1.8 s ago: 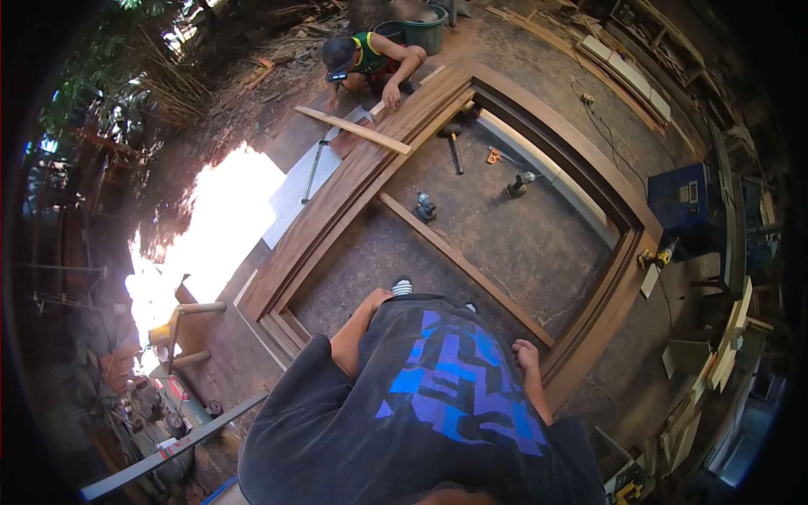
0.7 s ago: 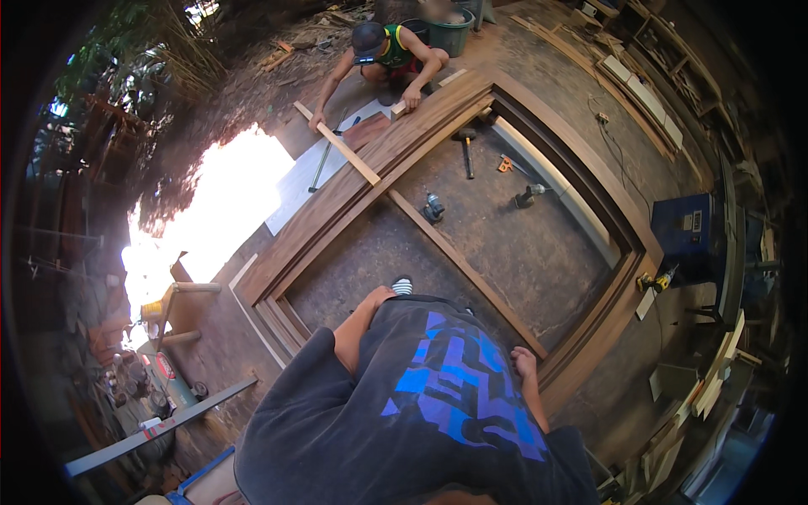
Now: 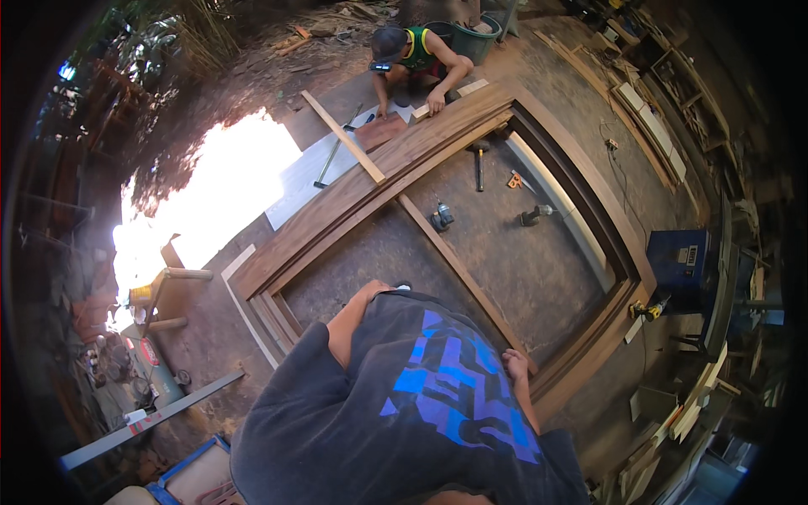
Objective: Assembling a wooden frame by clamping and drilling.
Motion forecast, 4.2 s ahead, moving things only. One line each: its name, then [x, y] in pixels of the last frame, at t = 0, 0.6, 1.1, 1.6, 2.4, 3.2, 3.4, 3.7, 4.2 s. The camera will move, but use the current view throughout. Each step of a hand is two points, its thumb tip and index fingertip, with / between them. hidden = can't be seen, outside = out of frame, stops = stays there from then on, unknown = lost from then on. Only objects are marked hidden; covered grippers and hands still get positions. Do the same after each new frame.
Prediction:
left hand: [391, 289]/[389, 291] [363, 293]/[362, 297] [352, 285]/[351, 288] [342, 232]/[342, 233] [329, 210]/[320, 191] [326, 195]/[317, 188] [323, 190]/[314, 190] stops
right hand: [504, 354]/[504, 350] [495, 322]/[494, 318] [461, 264]/[460, 261] [387, 291]/[390, 289] [360, 197]/[367, 208] [359, 205]/[367, 211] [366, 225]/[376, 227] [373, 259]/[380, 262] [371, 251]/[377, 254]

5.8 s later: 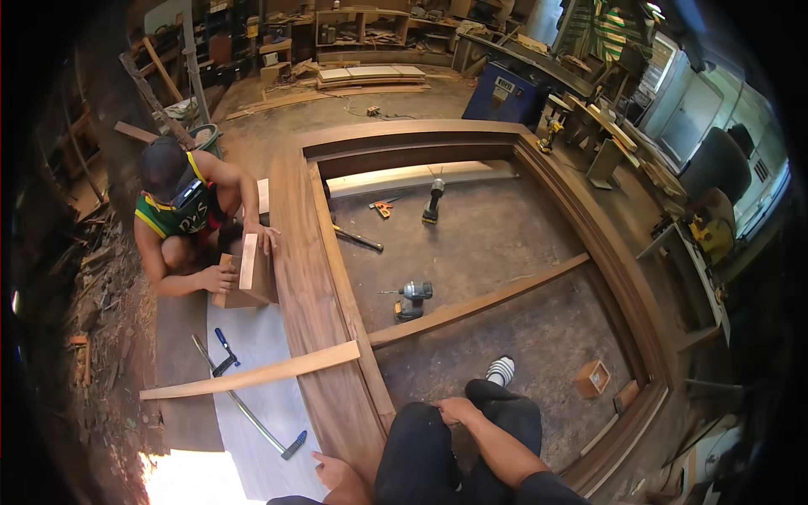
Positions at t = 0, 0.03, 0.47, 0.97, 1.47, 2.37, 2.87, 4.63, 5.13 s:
right hand: [435, 414]/[433, 406] [434, 414]/[434, 406] [441, 413]/[432, 404] [439, 413]/[433, 405] [445, 408]/[437, 402] [381, 376]/[378, 368] [346, 386]/[336, 380] [329, 440]/[324, 439] [324, 458]/[332, 459]

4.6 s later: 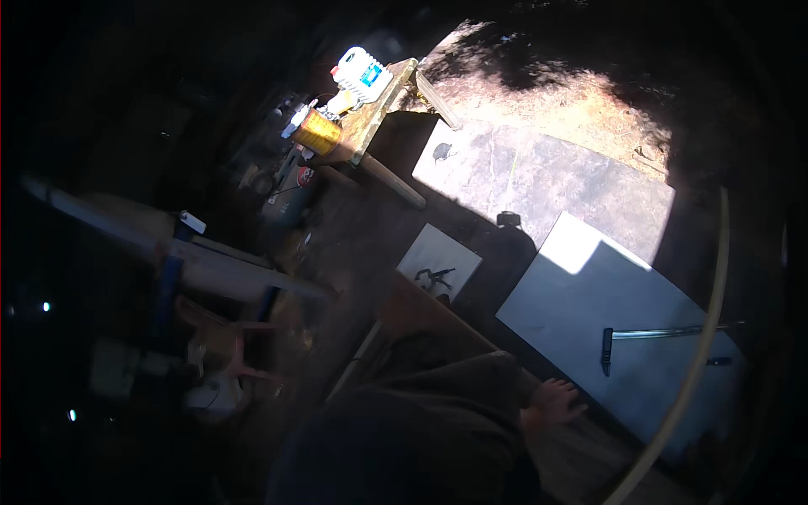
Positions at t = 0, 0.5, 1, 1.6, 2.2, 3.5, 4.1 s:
right hand: [576, 401]/[581, 393] [569, 409]/[562, 406] [516, 504]/[521, 502] outside outside outside outside

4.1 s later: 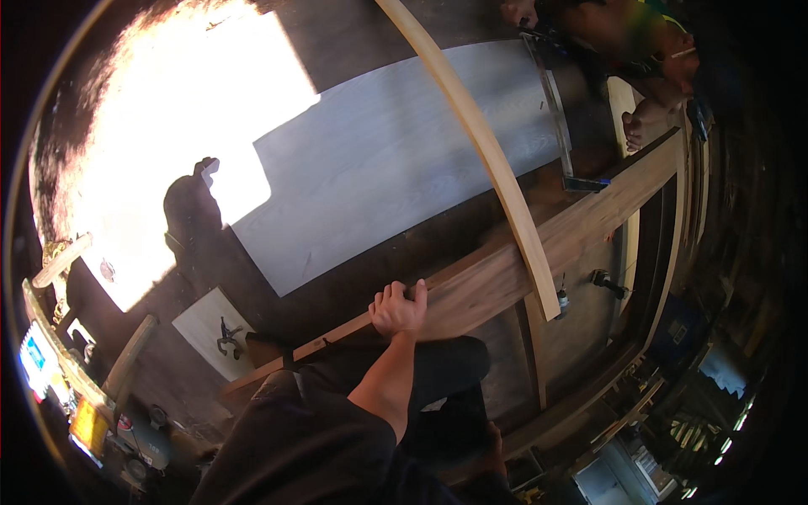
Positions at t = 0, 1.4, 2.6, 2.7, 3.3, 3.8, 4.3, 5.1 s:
left hand: [419, 283]/[405, 293] [402, 272]/[389, 285] [408, 278]/[395, 291] stops
right hand: [497, 445]/[488, 442] [464, 409]/[464, 412] [478, 440]/[476, 444] [478, 440]/[476, 445] [488, 416]/[480, 425] [479, 400]/[474, 398] [493, 354]/[492, 353] [448, 269]/[452, 259]

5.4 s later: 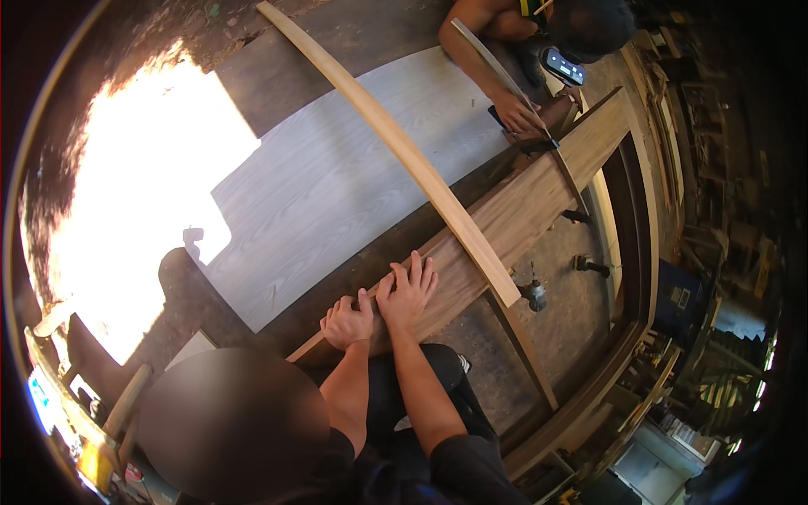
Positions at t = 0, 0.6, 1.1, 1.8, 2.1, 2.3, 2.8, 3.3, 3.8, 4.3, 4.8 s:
left hand: [360, 292]/[353, 304] [358, 290]/[351, 303] [359, 291]/[352, 303] [360, 290]/[352, 302] [359, 290]/[351, 303] [358, 290]/[350, 303] [353, 286]/[344, 299] stops
right hand: [392, 275]/[396, 264] [391, 273]/[395, 263] [392, 274]/[395, 264] [393, 274]/[396, 264] [392, 274]/[395, 265] [391, 274]/[394, 265] [390, 271]/[393, 261] [488, 371]/[495, 361] [485, 392]/[490, 385] [477, 395]/[480, 387] [480, 393]/[482, 385]

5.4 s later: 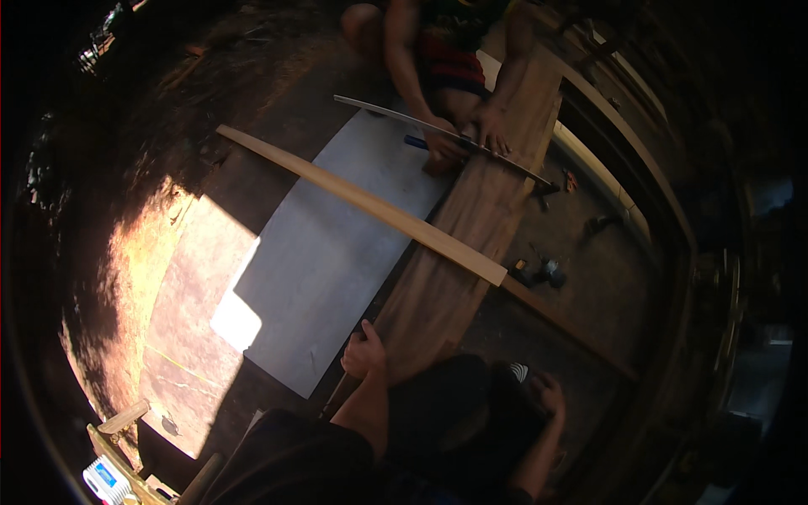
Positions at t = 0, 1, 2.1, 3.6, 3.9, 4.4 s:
reddish-brown wooden block: [447, 154] [447, 154] [447, 154] [470, 137] [471, 143] [477, 140]
right hand: [534, 379]/[533, 375] [533, 369]/[533, 361] [534, 372]/[534, 364] [480, 114]/[489, 96] [481, 117]/[486, 112] [483, 122]/[487, 123]

